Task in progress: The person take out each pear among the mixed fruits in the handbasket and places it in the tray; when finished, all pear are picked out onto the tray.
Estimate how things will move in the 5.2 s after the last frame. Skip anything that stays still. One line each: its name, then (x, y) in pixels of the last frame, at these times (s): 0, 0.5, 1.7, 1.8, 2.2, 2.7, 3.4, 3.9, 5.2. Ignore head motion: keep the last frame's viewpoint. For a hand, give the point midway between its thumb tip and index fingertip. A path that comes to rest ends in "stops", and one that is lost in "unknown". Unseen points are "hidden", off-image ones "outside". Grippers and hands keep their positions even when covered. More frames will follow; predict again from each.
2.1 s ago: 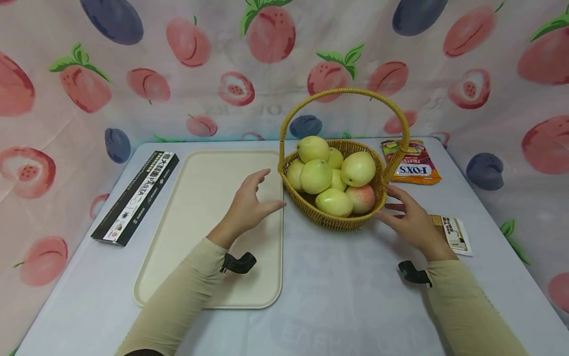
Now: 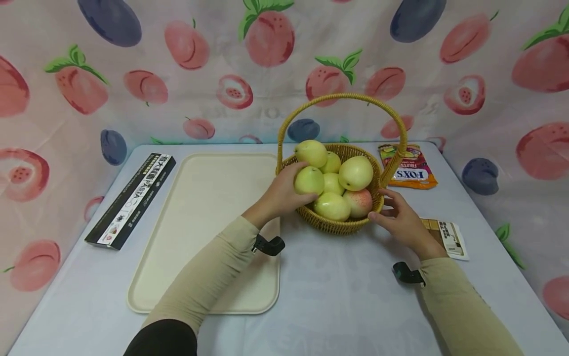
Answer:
round yellow-green pear: (309, 182) (300, 181) (231, 177) (225, 177) (209, 172) (198, 169) (190, 165) stops
left hand: (314, 178) (303, 179) (232, 176) (226, 175) (210, 171) (199, 166) (191, 160) stops

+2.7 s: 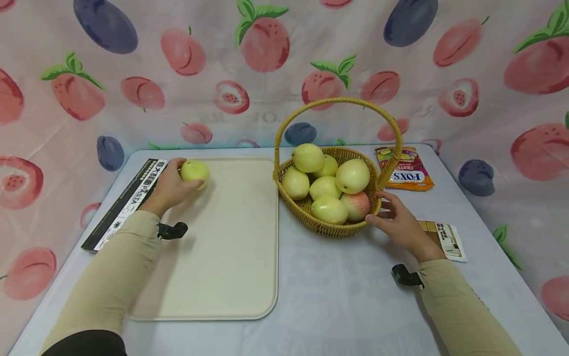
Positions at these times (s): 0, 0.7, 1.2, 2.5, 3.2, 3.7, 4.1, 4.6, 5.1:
round yellow-green pear: (195, 174) (187, 170) (186, 169) (185, 166) stops
left hand: (196, 171) (188, 164) (187, 164) (185, 161) (185, 158) (186, 155) (194, 157) (225, 175) (259, 193)

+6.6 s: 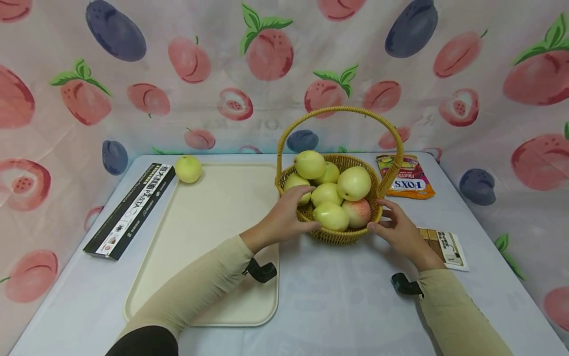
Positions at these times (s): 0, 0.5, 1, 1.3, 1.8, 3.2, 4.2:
oval pale yellow pear: (331, 217) (331, 217) (331, 217) (332, 217) (332, 217) (324, 208) (306, 207)
left hand: (319, 206) (328, 201) (336, 204) (338, 211) (340, 213) (329, 203) (312, 203)

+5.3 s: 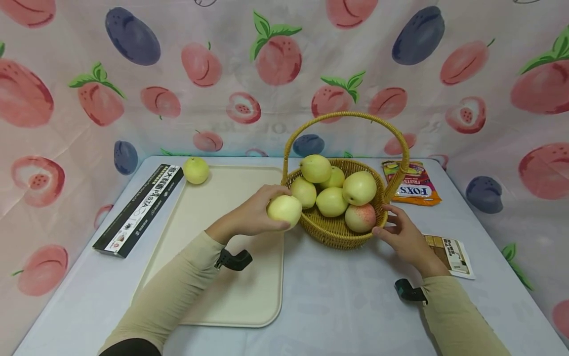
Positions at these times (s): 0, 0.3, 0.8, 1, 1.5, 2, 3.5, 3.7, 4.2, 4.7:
oval pale yellow pear: (284, 212) (269, 205) (257, 202) (255, 201) (250, 196) (247, 193) (227, 173) (227, 171) (235, 167) (243, 169)
left hand: (292, 210) (274, 203) (262, 195) (262, 190) (255, 190) (247, 186) (229, 169) (231, 167) (237, 164) (243, 164)

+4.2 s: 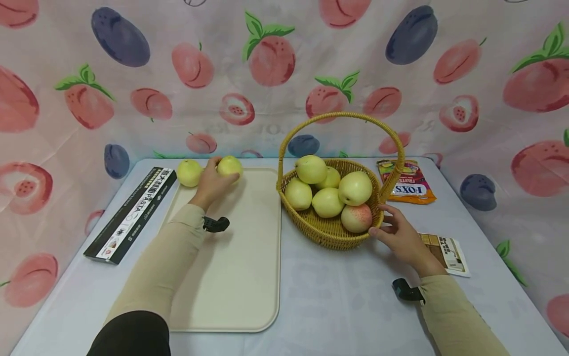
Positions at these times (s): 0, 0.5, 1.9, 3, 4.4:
oval pale yellow pear: (229, 169) (237, 171) (247, 169) stops
left hand: (231, 166) (238, 166) (247, 163) (278, 171) (325, 186)

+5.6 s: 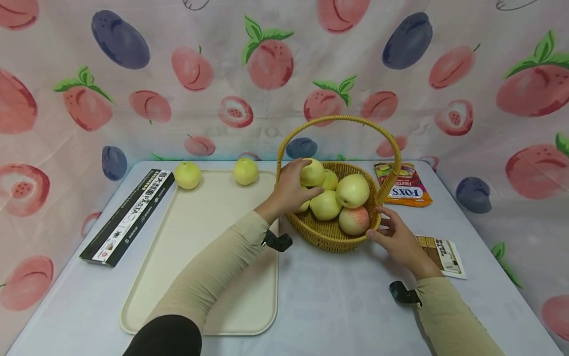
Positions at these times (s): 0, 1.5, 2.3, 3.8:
yellow-green pear: (310, 173) (310, 172) (315, 179) (271, 199)
left hand: (318, 175) (317, 167) (321, 176) (275, 198)

